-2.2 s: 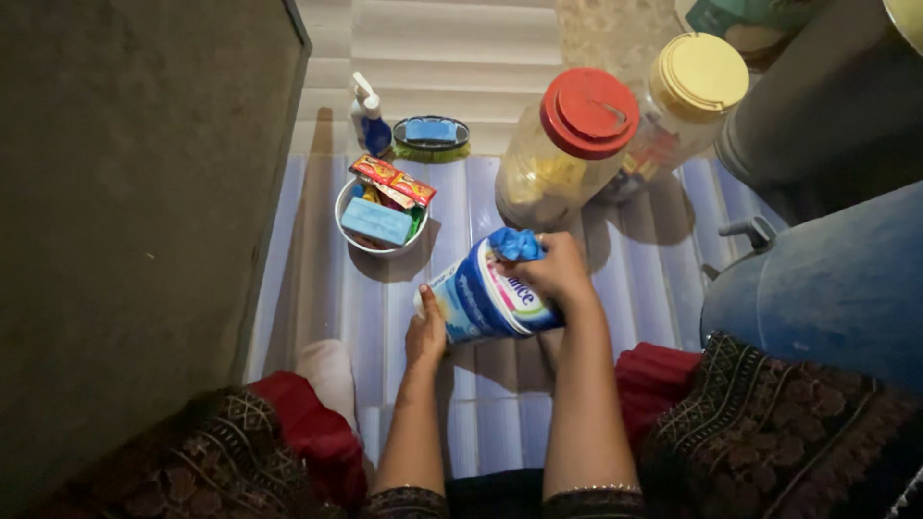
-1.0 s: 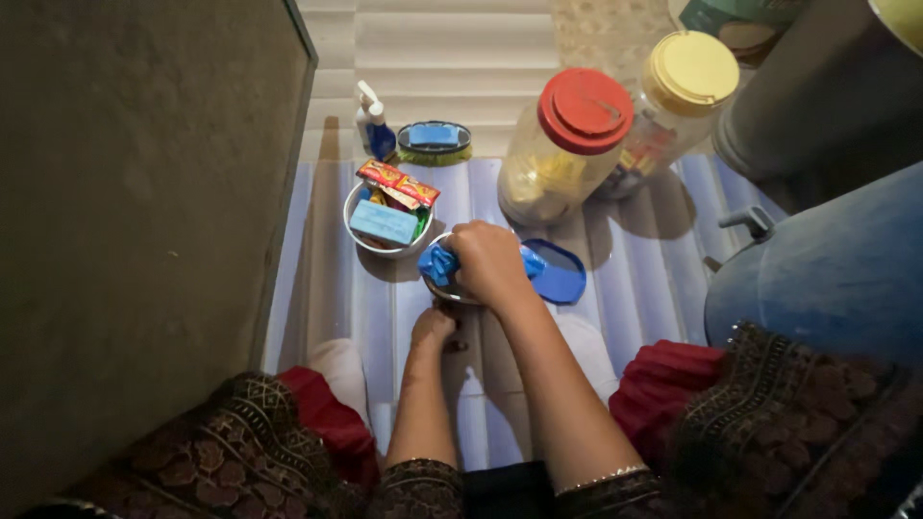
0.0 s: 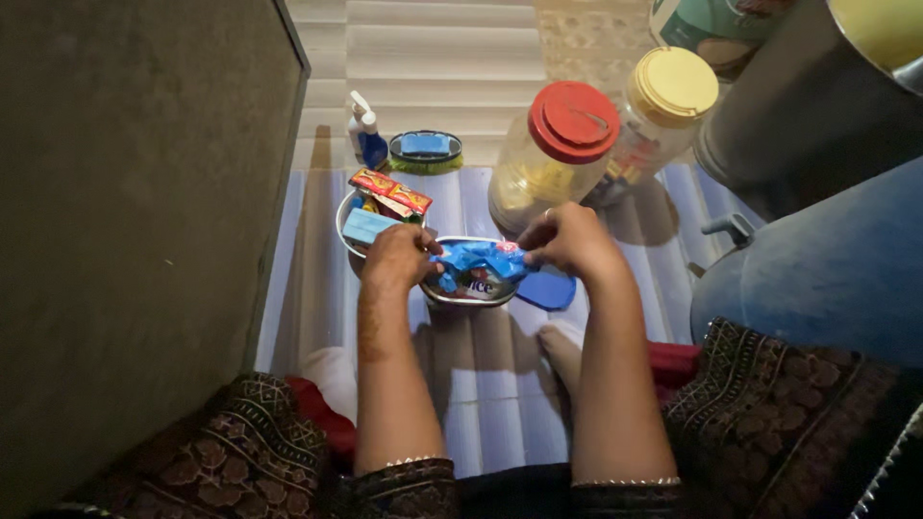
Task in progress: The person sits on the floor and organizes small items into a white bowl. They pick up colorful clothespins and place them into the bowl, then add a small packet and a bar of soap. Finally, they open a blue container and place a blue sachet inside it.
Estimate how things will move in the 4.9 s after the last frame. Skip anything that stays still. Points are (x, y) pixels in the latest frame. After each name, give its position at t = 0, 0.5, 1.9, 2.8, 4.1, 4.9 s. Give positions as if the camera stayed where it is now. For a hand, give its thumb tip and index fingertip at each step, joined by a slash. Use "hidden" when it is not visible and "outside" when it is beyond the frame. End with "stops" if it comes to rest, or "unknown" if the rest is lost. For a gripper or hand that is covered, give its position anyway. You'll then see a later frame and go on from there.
left hand: (437, 273)/(433, 254) (458, 256)/(451, 238) (468, 252)/(446, 236) (425, 260)/(416, 237) (446, 254)/(436, 246) (444, 239)/(440, 233)
right hand: (531, 262)/(524, 242) (504, 254)/(511, 246) (507, 268)/(508, 238) (495, 266)/(484, 252) (480, 256)/(486, 249) (503, 302)/(489, 258)

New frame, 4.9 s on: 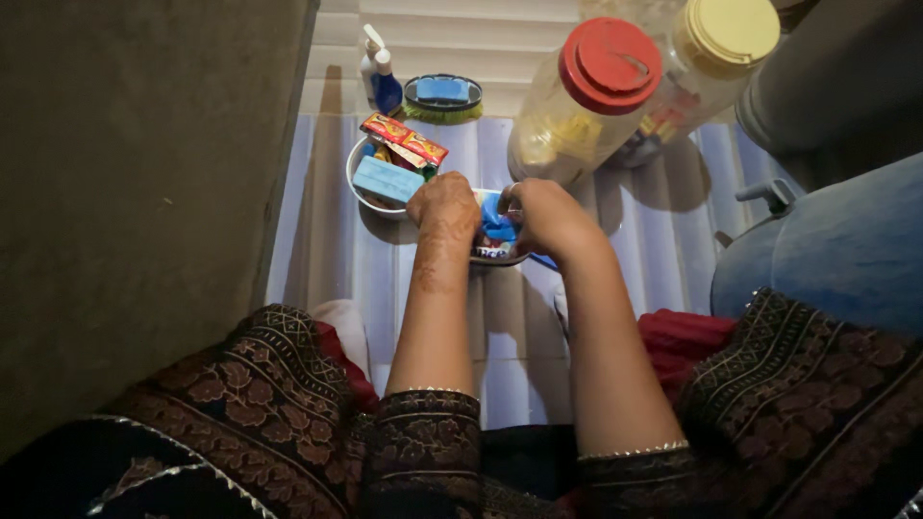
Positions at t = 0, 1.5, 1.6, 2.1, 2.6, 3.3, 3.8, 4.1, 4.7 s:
clear oval plastic container: (492, 248) (492, 248) (492, 248) (492, 248) (492, 248) (497, 218) (495, 234) (494, 244) (501, 231)
left hand: (462, 196)/(458, 191) (471, 205)/(473, 194) (474, 213)/(473, 195) (474, 198)/(474, 197) (464, 223)/(481, 195) (488, 185)/(462, 184) (483, 184)/(454, 186) (469, 182)/(455, 187) (475, 181)/(453, 196)
right hand: (519, 259)/(508, 215) (528, 233)/(509, 197) (526, 233)/(507, 203) (505, 186)/(505, 190) (526, 209)/(522, 188) (499, 190)/(491, 190) (499, 197)/(498, 190) (509, 189)/(514, 195) (513, 186)/(523, 204)

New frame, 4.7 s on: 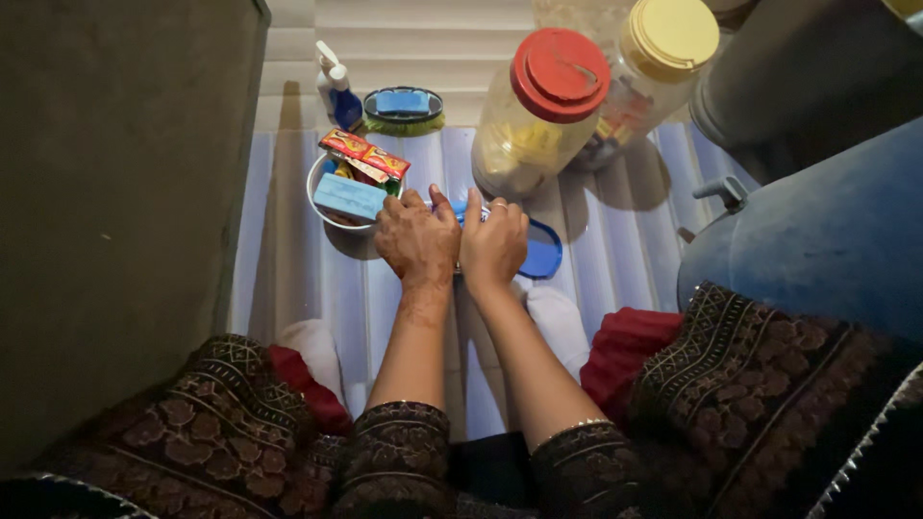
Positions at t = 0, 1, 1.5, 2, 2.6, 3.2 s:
blue and white detergent pouch: (460, 219) (472, 224) (469, 221) (470, 224) (462, 218) (445, 233)
left hand: (435, 190)/(414, 206) (473, 221)/(448, 189) (462, 226)/(453, 192) (461, 222)/(456, 201) (462, 223)/(452, 196) (391, 239)/(381, 227)
right hand: (474, 193)/(488, 209) (495, 249)/(498, 236) (490, 248)/(495, 234) (497, 209)/(489, 203) (481, 204)/(486, 202) (493, 241)/(500, 210)

